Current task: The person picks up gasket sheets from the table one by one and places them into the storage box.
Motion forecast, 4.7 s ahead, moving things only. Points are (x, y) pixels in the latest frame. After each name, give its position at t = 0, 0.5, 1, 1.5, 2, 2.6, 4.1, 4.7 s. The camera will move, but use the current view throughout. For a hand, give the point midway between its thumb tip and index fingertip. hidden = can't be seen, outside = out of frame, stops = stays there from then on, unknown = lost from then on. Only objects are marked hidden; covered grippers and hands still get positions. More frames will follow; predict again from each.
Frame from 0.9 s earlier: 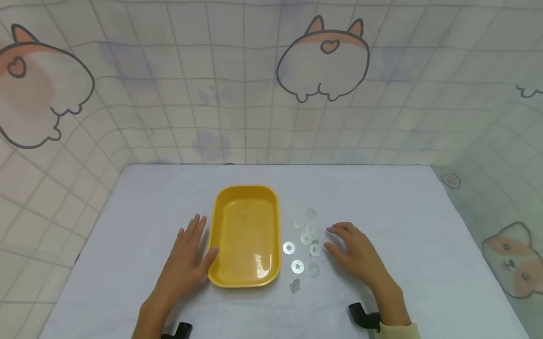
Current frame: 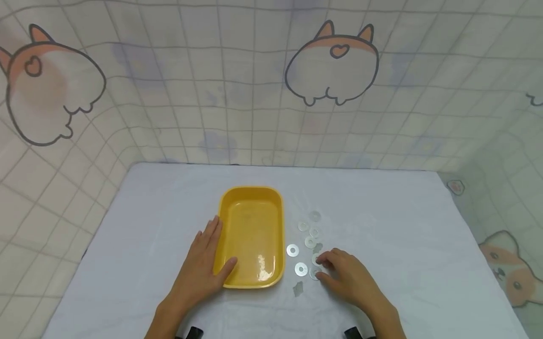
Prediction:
round metal washer gasket: (316, 273) (316, 273) (315, 276) (315, 279) (311, 279) (313, 280) (310, 246) (293, 226)
right hand: (315, 265) (316, 267) (309, 275) (313, 276) (316, 280) (317, 278) (307, 245) (290, 227)

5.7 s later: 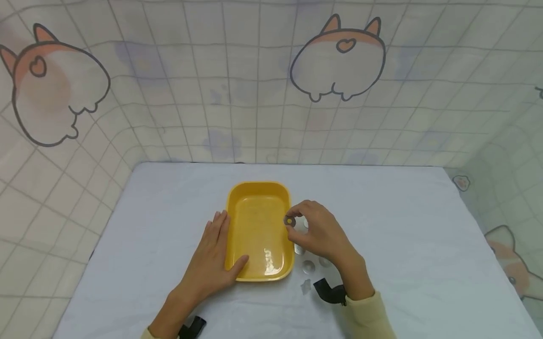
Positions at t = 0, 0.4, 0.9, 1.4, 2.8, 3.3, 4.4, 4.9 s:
round metal washer gasket: (289, 221) (283, 225) (277, 229) (273, 229) (270, 238) stops
right hand: (287, 222) (281, 225) (275, 229) (272, 228) (296, 229) (305, 230) (315, 235) (315, 239)

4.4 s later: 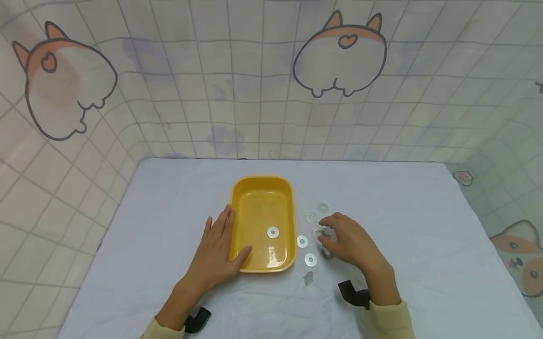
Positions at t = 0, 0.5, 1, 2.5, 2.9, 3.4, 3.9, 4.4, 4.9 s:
round metal washer gasket: (319, 232) (319, 232) (319, 233) (316, 235) (315, 235) (315, 233) (309, 222) (302, 218) (296, 217)
right hand: (317, 230) (317, 233) (319, 239) (317, 236) (317, 238) (316, 235) (306, 224) (298, 219) (294, 218)

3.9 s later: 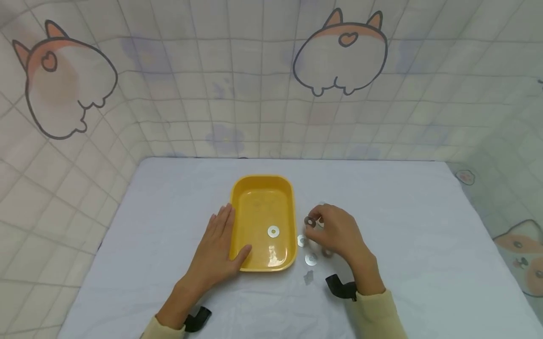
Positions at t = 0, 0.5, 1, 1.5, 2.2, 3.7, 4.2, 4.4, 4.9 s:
round metal washer gasket: (310, 221) (302, 217) (296, 216) (287, 222) (286, 223) (283, 233) stops
right hand: (307, 223) (299, 218) (294, 217) (286, 222) (286, 224) (283, 220) (292, 220) (295, 222) (309, 227)

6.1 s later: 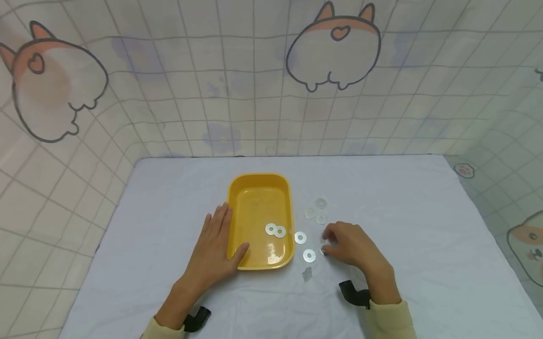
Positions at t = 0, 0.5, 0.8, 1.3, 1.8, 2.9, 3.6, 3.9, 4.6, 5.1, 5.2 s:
round metal washer gasket: (327, 249) (327, 249) (325, 249) (322, 244) hidden (318, 239) (318, 238) (318, 238) (312, 221) (305, 211) (301, 209)
right hand: (322, 242) (323, 248) (323, 247) (321, 242) (320, 244) (318, 242) (317, 241) (317, 238) (309, 221) (302, 211) (298, 210)

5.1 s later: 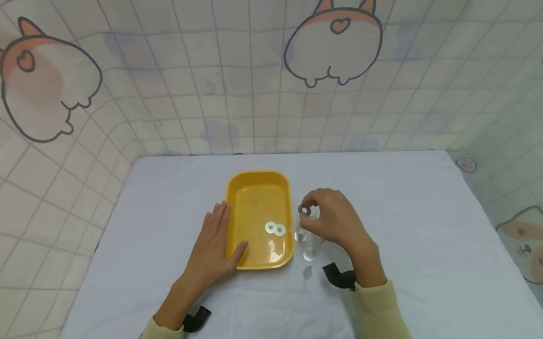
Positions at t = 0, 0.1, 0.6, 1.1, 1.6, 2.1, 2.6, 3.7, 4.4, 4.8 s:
round metal washer gasket: (305, 210) (301, 208) (282, 215) (273, 217) (271, 218) (268, 226) stops
right hand: (302, 210) (298, 209) (281, 216) (273, 218) (271, 218) (280, 211) (294, 210) (297, 231) stops

